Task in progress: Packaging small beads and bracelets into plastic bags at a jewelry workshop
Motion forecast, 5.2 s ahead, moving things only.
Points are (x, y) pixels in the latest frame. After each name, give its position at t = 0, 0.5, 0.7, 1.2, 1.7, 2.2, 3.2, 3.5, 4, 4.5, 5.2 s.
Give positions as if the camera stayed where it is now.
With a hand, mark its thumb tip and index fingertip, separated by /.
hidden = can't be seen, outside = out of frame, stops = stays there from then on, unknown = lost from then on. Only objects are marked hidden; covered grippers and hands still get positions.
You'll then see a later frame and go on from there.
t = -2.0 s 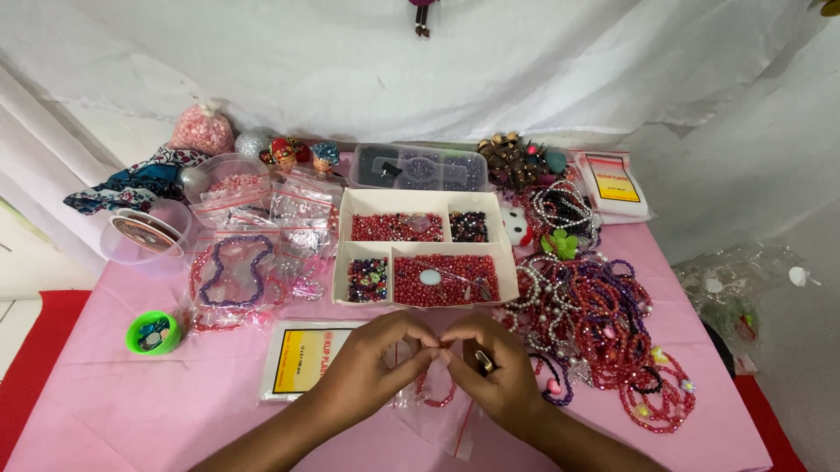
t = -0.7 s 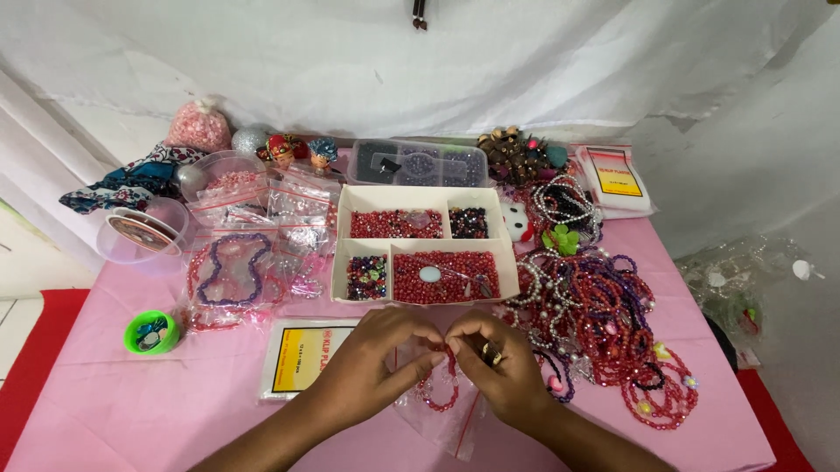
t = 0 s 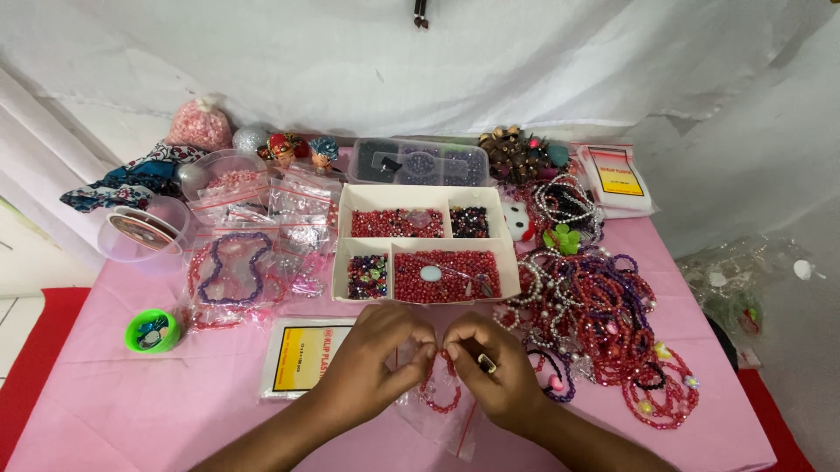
red bead bracelet: (440, 382) (442, 383) (433, 386) (420, 375) (413, 372) (417, 385) (423, 393) (417, 382) stops
gold thread snips: (484, 362) (486, 363) (486, 360) (471, 350) (467, 356) (485, 352) (475, 359) (471, 356) (459, 358) stops
left hand: (432, 351)/(430, 351) (445, 369)/(445, 348) (442, 361)/(443, 353) (433, 347)/(433, 342) (432, 349)/(432, 341) (436, 359)/(441, 349) (426, 363)/(433, 363) (423, 348)/(425, 352) (422, 341)/(421, 344) stops
right hand: (450, 345)/(449, 354) (450, 349)/(448, 352) (452, 347)/(450, 353) (468, 352)/(463, 337) (445, 356)/(451, 353) (449, 349)/(446, 351) (447, 353)/(447, 361) (452, 359)/(453, 333) (447, 357)/(441, 353) (447, 352)/(441, 348) (447, 349)/(443, 346)

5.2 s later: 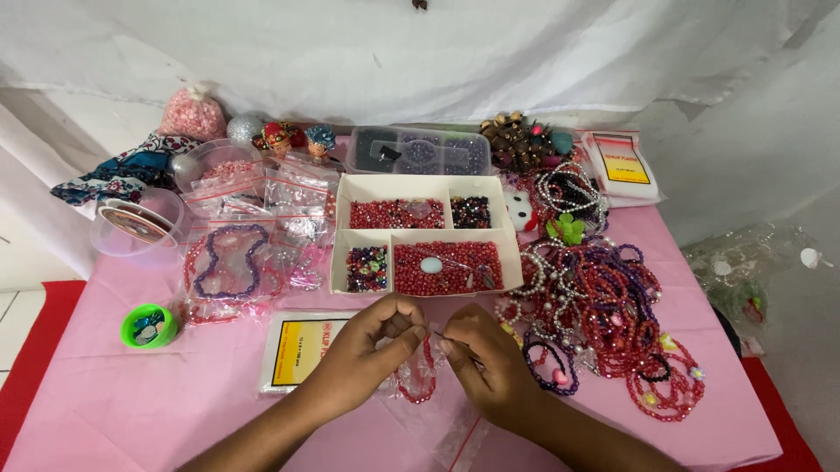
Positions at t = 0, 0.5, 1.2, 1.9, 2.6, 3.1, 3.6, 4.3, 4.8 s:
gold thread snips: (463, 351) (461, 350) (475, 348) (479, 349) (483, 349) (482, 352) (475, 355) (473, 346) (463, 355)
left hand: (421, 330)/(420, 334) (420, 333)/(422, 332) (429, 344)/(435, 325) (430, 347)/(422, 333) (434, 354)/(432, 339) (435, 354)/(439, 348) (431, 352)/(436, 352) (422, 347)/(427, 347) (419, 337)/(421, 342)
right hand: (448, 345)/(443, 341) (445, 345)/(439, 344) (446, 346)/(452, 352) (445, 344)/(436, 331) (446, 344)/(442, 346) (449, 342)/(446, 350) (446, 347)/(443, 348) (463, 346)/(467, 325) (445, 350)/(440, 340)

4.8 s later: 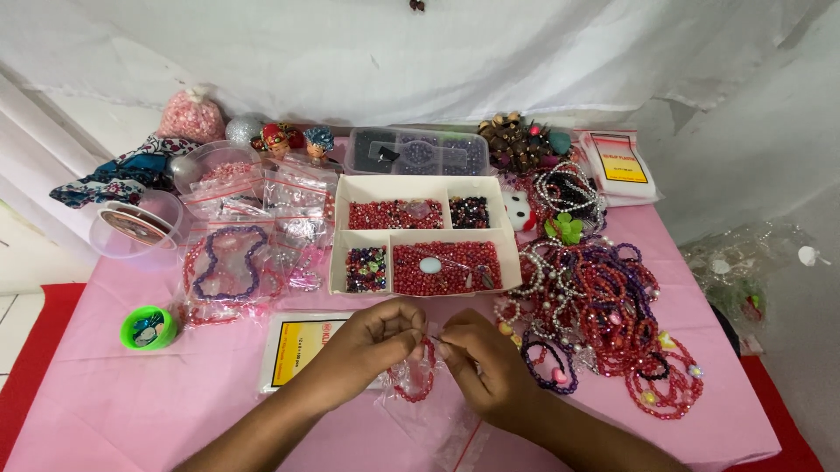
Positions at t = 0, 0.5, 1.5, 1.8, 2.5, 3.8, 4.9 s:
red bead bracelet: (413, 370) (412, 369) (411, 368) (411, 372) (408, 354) (442, 316) (478, 310)
small clear zip bag: (445, 430) (445, 430) (445, 430) (445, 430) (445, 430) (445, 430) (476, 440)
gold thread snips: (462, 354) (462, 353) (459, 352) (458, 353) hidden (449, 365) (449, 365)
left hand: (418, 337)/(420, 341) (418, 336)/(420, 341) (416, 337)/(420, 339) (413, 343)/(421, 343) (414, 327)/(419, 321) (405, 307)/(415, 313) (453, 458)/(452, 445)
right hand: (444, 349)/(439, 340) (445, 347)/(440, 337) (443, 348)/(440, 340) (442, 352)/(438, 344) (436, 343)/(430, 336) (498, 306)/(476, 316) (489, 291)/(455, 282)

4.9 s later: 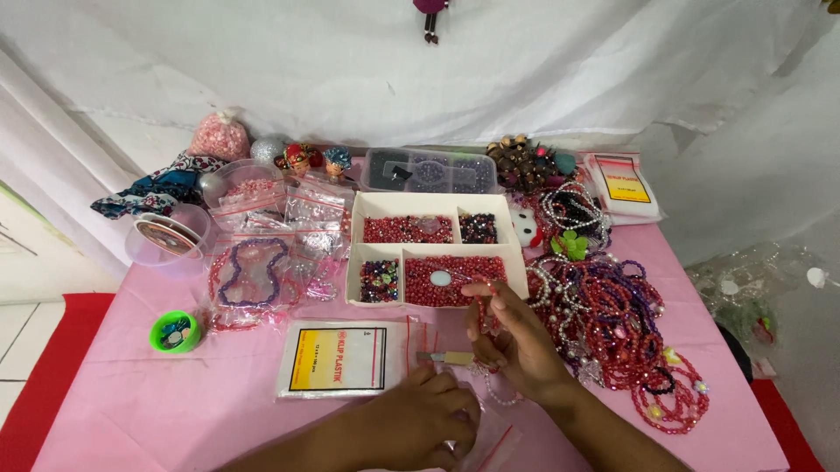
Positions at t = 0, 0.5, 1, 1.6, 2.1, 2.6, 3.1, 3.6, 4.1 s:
red bead bracelet: (483, 319) (489, 323) (479, 326) (480, 316) (457, 351) (450, 356) (438, 326) (444, 324) (443, 333)
small clear zip bag: (480, 442) (439, 363) (432, 340) (408, 356) (401, 372) (403, 373) (396, 350) (413, 362) (407, 370)
left hand: (458, 465)/(457, 452) (419, 327)/(416, 340) (426, 329)/(425, 297) (430, 334)/(434, 331) (431, 346)/(427, 341) (433, 350)/(439, 340) (410, 306)/(407, 314) (429, 338)/(434, 334) (432, 342)/(428, 337)
right hand: (494, 301)/(461, 292) (497, 295)/(475, 302) (462, 324)/(460, 328) (487, 345)/(466, 277) (454, 345)/(449, 352) (450, 342)/(451, 361) (447, 341)/(445, 314) (456, 325)/(454, 308) (445, 337)/(438, 318)

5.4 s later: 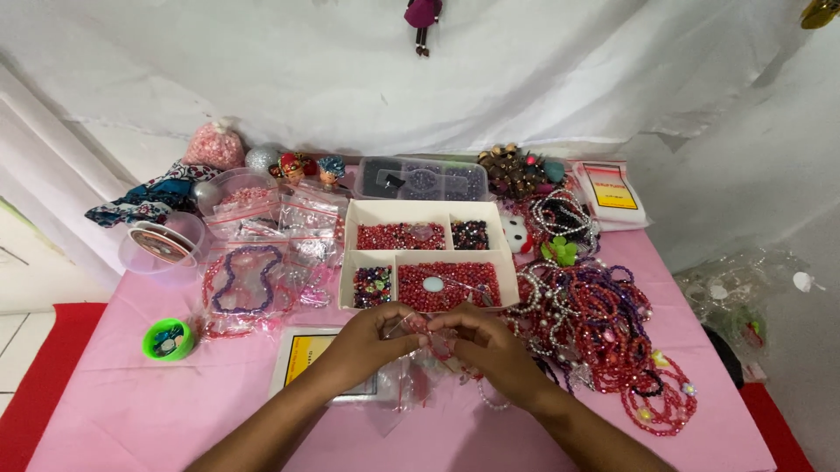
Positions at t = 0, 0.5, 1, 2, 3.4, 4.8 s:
small clear zip bag: (411, 375) (408, 381) (416, 379) (424, 369) (418, 369) (423, 359)
left hand: (426, 341)/(427, 330) (434, 352)/(437, 343) (430, 349)/(431, 337) (418, 327)/(427, 310) (425, 334)/(423, 328) (421, 332)/(439, 314)
right hand: (446, 342)/(430, 327) (444, 339)/(449, 336) (447, 334)/(446, 329) (450, 325)/(440, 302) (446, 339)/(446, 334) (445, 333)/(447, 322)

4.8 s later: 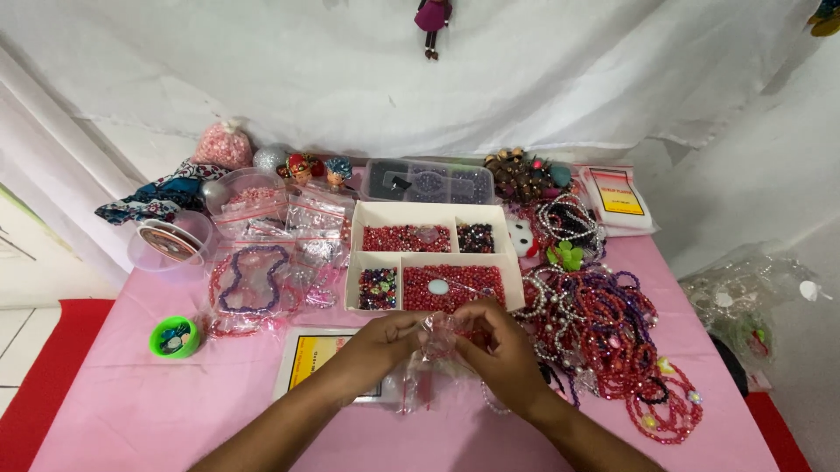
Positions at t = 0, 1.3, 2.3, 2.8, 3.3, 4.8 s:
red bead bracelet: (453, 340) (436, 336) (435, 343) (437, 343) (443, 341) (425, 352)
left hand: (429, 334)/(447, 317) (422, 321)/(428, 310) (429, 335)/(441, 319) (429, 341)/(436, 321) (433, 344)/(440, 318) (426, 332)/(433, 313)

